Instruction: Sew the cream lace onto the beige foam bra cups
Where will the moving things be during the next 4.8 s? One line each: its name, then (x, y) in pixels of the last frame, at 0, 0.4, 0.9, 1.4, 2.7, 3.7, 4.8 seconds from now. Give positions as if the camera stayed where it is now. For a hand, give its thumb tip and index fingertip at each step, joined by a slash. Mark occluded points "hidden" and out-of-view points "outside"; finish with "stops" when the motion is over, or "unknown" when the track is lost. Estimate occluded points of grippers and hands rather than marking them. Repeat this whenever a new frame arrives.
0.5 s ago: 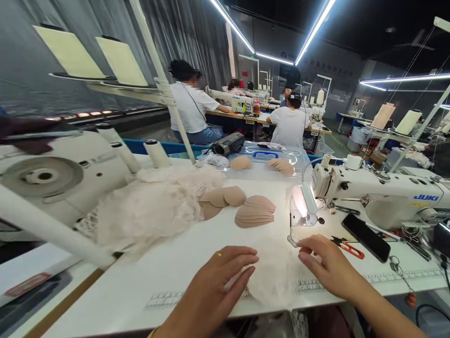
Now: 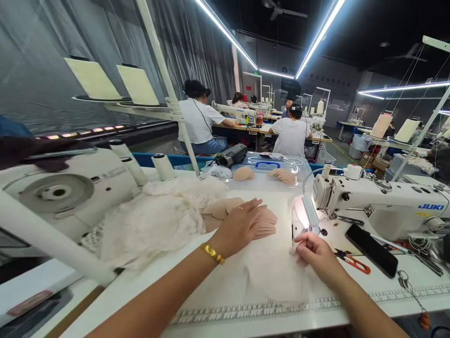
cream lace piece: (276, 272) (276, 272) (293, 286) (282, 233) (270, 231) (299, 245) (271, 220)
beige foam bra cup: hidden (259, 214) (279, 272) (278, 228) (299, 241) (301, 240) (299, 236)
left hand: (256, 221)/(264, 211) (266, 205)/(264, 211) (281, 252)/(280, 257) (267, 232)/(271, 236) (300, 242)/(301, 249) (306, 232)/(308, 236) (294, 236)/(304, 239)
right hand: (293, 249)/(293, 246) (291, 246)/(292, 245) (293, 250)/(293, 243) (304, 244)/(296, 236) (317, 244)/(309, 247) (320, 242)/(316, 247) (307, 239)/(307, 231)

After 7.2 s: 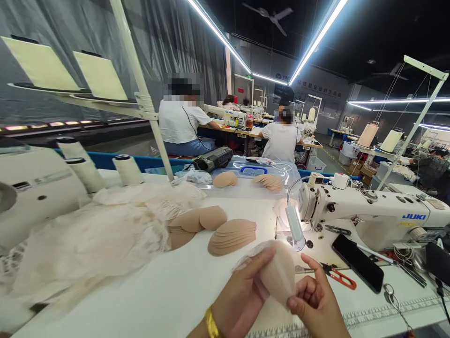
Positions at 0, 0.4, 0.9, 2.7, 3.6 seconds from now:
cream lace piece: (271, 268) (291, 301) (302, 297) (292, 269) (288, 258)
beige foam bra cup: (278, 271) (290, 277) (294, 270) (291, 250) (286, 251)
right hand: (289, 300)/(300, 258) (297, 254)/(296, 264) (305, 255)/(297, 261) (315, 253)/(304, 254) (297, 262)/(294, 257)

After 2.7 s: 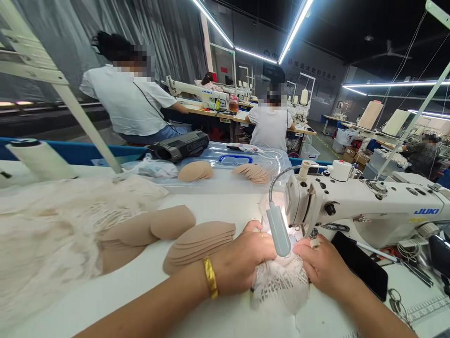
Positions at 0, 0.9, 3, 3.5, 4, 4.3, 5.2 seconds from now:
cream lace piece: (281, 280) (276, 266) (284, 267) (284, 268) (285, 264) (283, 261) (266, 222)
beige foam bra cup: (280, 255) (274, 258) (281, 258) (281, 258) (279, 256) (276, 250) (265, 218)
right hand: (310, 257)/(296, 260) (288, 272)/(284, 266) (304, 245)/(299, 249) (304, 245)/(299, 250) (304, 247)/(298, 248) (299, 260)/(292, 263) (298, 261)/(294, 268)

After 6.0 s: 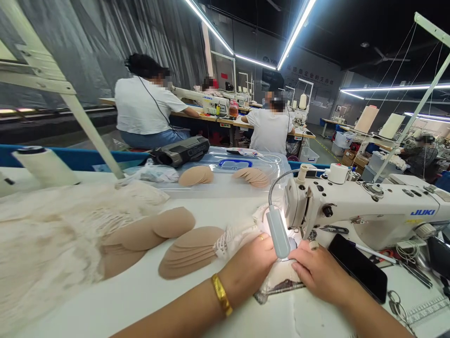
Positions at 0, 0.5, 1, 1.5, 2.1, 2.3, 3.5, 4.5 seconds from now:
cream lace piece: (262, 223) (262, 223) (262, 223) (262, 223) (262, 223) (262, 223) (269, 258) outside
beige foam bra cup: (264, 228) (267, 243) (267, 243) (267, 243) (267, 243) (267, 243) (265, 248) outside
lace-covered beige bra cup: (243, 246) (243, 250) (238, 257) (231, 271) (232, 274) (238, 259) (201, 280) (201, 280)
orange thread snips: hidden hidden hidden (334, 275) (281, 277) (280, 283) (291, 260) outside
left hand: (281, 250)/(283, 262) (277, 251)/(278, 256) (265, 261)/(265, 274) (247, 295)/(252, 312) (252, 299)/(259, 314) (209, 276)/(214, 293) (248, 276)/(270, 255) outside
right hand: (297, 264)/(290, 266) (298, 263)/(290, 265) (297, 263)/(292, 267) (340, 280)/(337, 285) (287, 278)/(287, 290) (283, 277)/(288, 289) (286, 262)/(291, 269) outside

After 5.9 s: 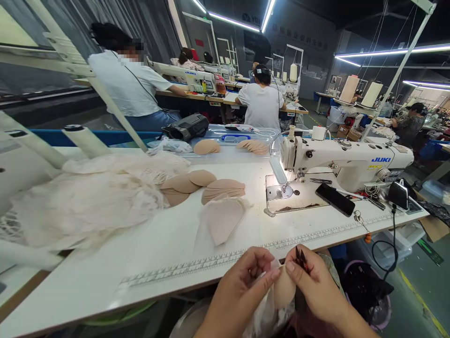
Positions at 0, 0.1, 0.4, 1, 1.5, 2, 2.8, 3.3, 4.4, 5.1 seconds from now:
cream lace piece: (267, 308) (268, 308) (266, 307) (278, 299) (277, 300) (276, 301) (278, 298) (278, 299) stops
beige foam bra cup: (283, 287) (285, 289) (284, 289) (279, 284) (277, 287) (274, 289) (274, 287) (273, 291) (272, 295) (272, 297)
orange thread snips: (301, 259) (300, 260) (303, 258) (289, 264) (285, 265) (281, 264) (292, 263) (286, 261) (284, 262) (282, 262)
right hand: (284, 263)/(286, 275) (286, 263)/(288, 276) (292, 262)/(287, 254) (292, 271)/(284, 261) (292, 271)/(283, 257) (290, 270)/(277, 259) (291, 269)/(285, 258) (290, 266)/(283, 259) (290, 267)/(281, 263) (292, 267)/(280, 259)

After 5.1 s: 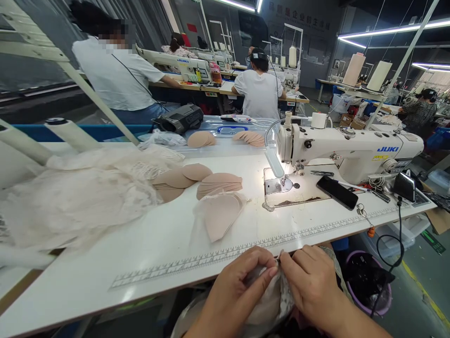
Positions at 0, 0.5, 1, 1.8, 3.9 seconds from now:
cream lace piece: (277, 300) (279, 301) (283, 295) (288, 294) (268, 298)
beige foam bra cup: (270, 296) (268, 301) (267, 288) (266, 288) (256, 258)
orange thread snips: (280, 260) (294, 266) (311, 247) (314, 242) (304, 265)
left hand: (273, 267)/(275, 275) (267, 266)/(266, 279) (263, 265)/(267, 251) (264, 255)/(258, 257) (270, 260)/(271, 243)
right hand: (290, 266)/(278, 257) (283, 268)/(292, 272) (294, 243)/(287, 256) (301, 235)/(299, 254) (295, 260)/(292, 268)

